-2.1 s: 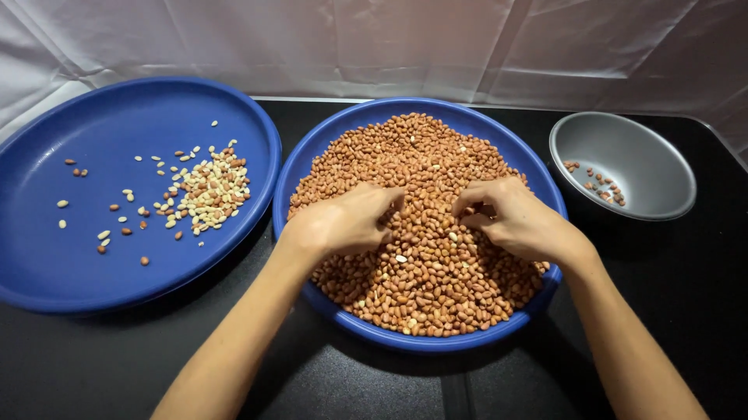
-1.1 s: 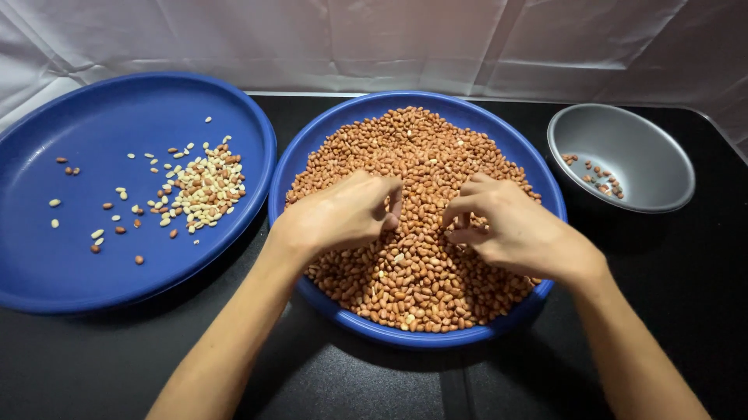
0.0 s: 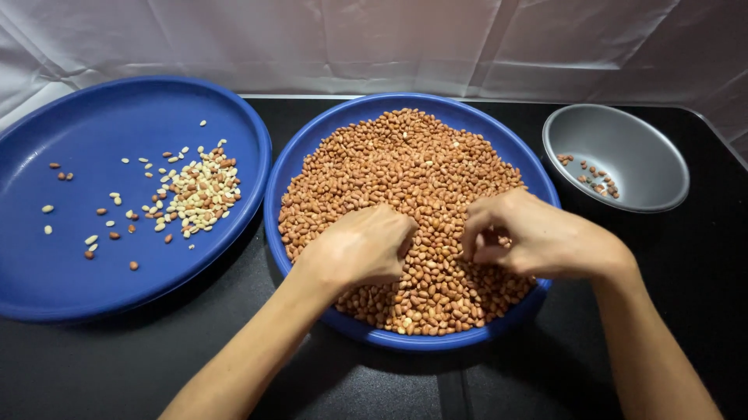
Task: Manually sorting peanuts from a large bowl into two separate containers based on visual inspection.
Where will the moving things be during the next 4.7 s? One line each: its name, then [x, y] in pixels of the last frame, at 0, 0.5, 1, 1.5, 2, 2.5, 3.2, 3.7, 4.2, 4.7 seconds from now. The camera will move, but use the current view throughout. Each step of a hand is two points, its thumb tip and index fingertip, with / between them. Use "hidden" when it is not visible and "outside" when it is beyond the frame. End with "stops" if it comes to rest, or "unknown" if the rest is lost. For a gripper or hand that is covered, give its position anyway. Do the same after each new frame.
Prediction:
left hand: [384, 255]/[391, 263] [364, 244]/[362, 251] [380, 265]/[384, 261] [395, 265]/[393, 255] [429, 255]/[440, 242] [441, 267]/[425, 265] [382, 276]/[392, 284] [391, 291]/[395, 280] [299, 212]/[296, 227] [298, 177]/[289, 144]
right hand: [481, 260]/[476, 269] [467, 269]/[471, 270] [470, 256]/[474, 262] [464, 241]/[464, 245] [436, 235]/[444, 241] [444, 254]/[416, 242] [457, 223]/[464, 228] [460, 222]/[467, 228] [456, 219]/[465, 222] [460, 209]/[469, 194]

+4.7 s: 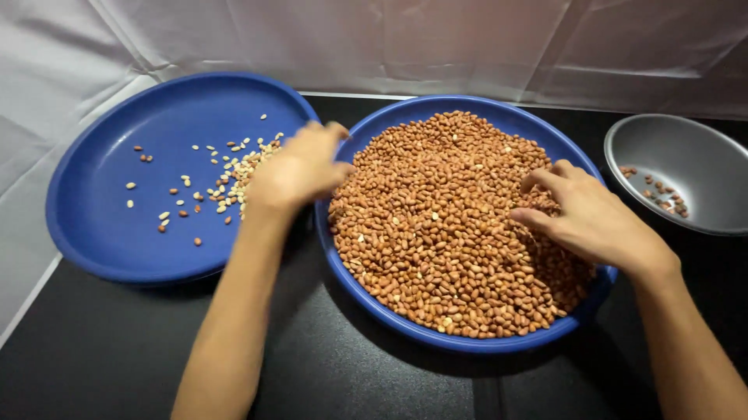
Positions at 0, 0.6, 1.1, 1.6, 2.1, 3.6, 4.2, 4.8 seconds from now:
left hand: [352, 171]/[345, 140] [476, 219]/[443, 170] [440, 212]/[469, 185] [444, 211]/[452, 197] [445, 209]/[446, 197] [457, 206]/[452, 182] [470, 188]/[477, 168] [455, 175]/[455, 170]
right hand: [510, 213]/[519, 199] [480, 224]/[493, 191] [499, 214]/[482, 189] [499, 211]/[484, 204] [507, 201]/[494, 199] [513, 187]/[493, 181] [509, 195]/[496, 182] [499, 186]/[498, 183]

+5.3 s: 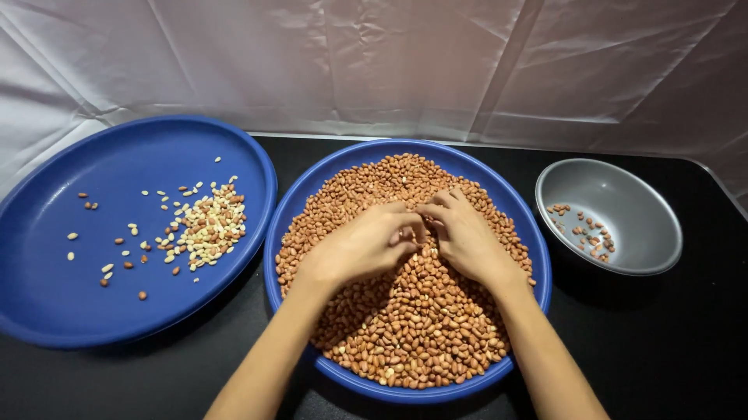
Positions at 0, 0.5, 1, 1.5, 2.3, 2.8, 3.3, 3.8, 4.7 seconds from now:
left hand: [409, 247]/[426, 227] [413, 269]/[415, 259] [414, 240]/[433, 202] [423, 244]/[429, 222] [359, 212]/[364, 193] [291, 214]/[288, 185] [374, 257]/[386, 225] [376, 245]/[387, 223] [397, 245]/[408, 235]
right hand: [433, 229]/[417, 221] [440, 233]/[443, 226] [427, 229]/[421, 188] [421, 237]/[409, 194] [419, 219]/[418, 195] [409, 250]/[411, 223] [422, 260]/[412, 254] [432, 241]/[423, 246] [429, 224]/[428, 237]

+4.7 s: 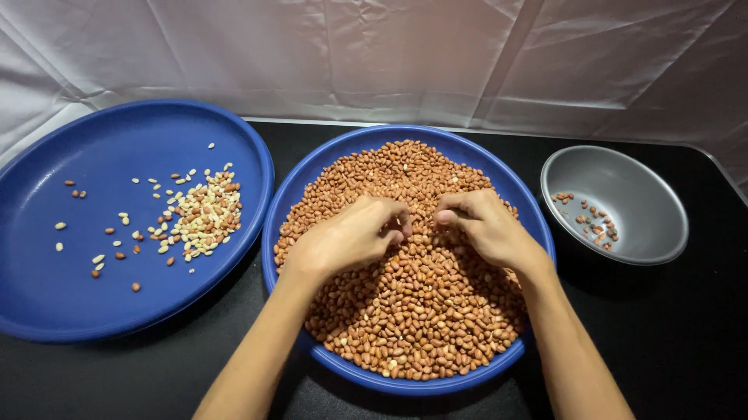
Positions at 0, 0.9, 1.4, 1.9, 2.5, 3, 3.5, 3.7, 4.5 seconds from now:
reddish-brown peanut: hidden hidden hidden hidden [433, 217] [422, 226] [466, 201] hidden hidden
left hand: [401, 236]/[411, 226] [377, 243]/[389, 215] [379, 244]/[382, 231] [384, 235]/[385, 236] [411, 231]/[416, 220] [414, 231]/[418, 221] [410, 234]/[416, 219] [400, 236]/[408, 220] [491, 334]/[511, 296]
right hand: [434, 214]/[432, 228] [432, 235]/[428, 231] [439, 241]/[437, 237] [442, 218]/[438, 222] [432, 217]/[427, 219] [424, 226]/[424, 218] [466, 206]/[465, 196] [553, 188]/[552, 179] [506, 230]/[500, 232]

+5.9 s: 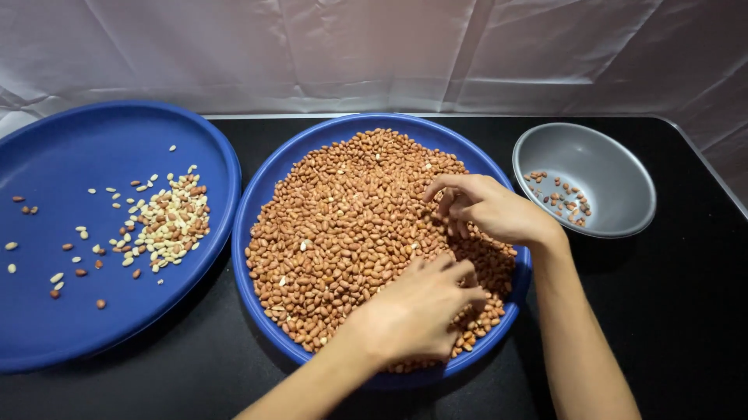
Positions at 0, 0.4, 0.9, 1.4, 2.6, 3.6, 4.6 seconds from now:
left hand: [455, 332]/[486, 299] [409, 287]/[445, 265] [348, 231]/[379, 193] [362, 246]/[381, 220] [371, 242]/[385, 215] [366, 254]/[365, 254] [375, 256]/[377, 251]
right hand: [472, 218]/[424, 208] [451, 215]/[424, 208] [417, 226]/[406, 215] [410, 242]/[411, 238] [422, 251]/[424, 243] [401, 266]/[402, 266] [437, 244]/[432, 244]

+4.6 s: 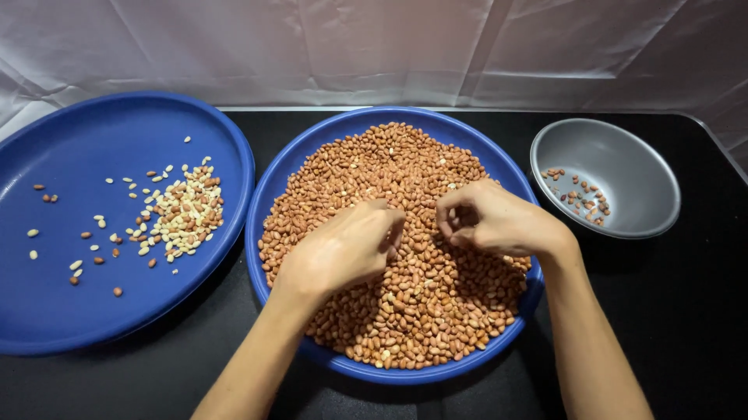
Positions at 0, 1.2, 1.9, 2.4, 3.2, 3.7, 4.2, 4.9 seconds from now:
left hand: [388, 254]/[390, 248] [424, 300]/[433, 270] [453, 327]/[462, 302] [455, 322]/[470, 297] [479, 293]/[485, 294] [434, 283]/[454, 246] [424, 226]/[430, 210] [408, 225]/[416, 207]
right hand: [450, 243]/[446, 242] [450, 261]/[480, 250] [477, 215]/[469, 222] [472, 218]/[455, 215] [471, 215]/[447, 212] [465, 207]/[436, 196] [432, 184]/[408, 169] [421, 198]/[391, 193]

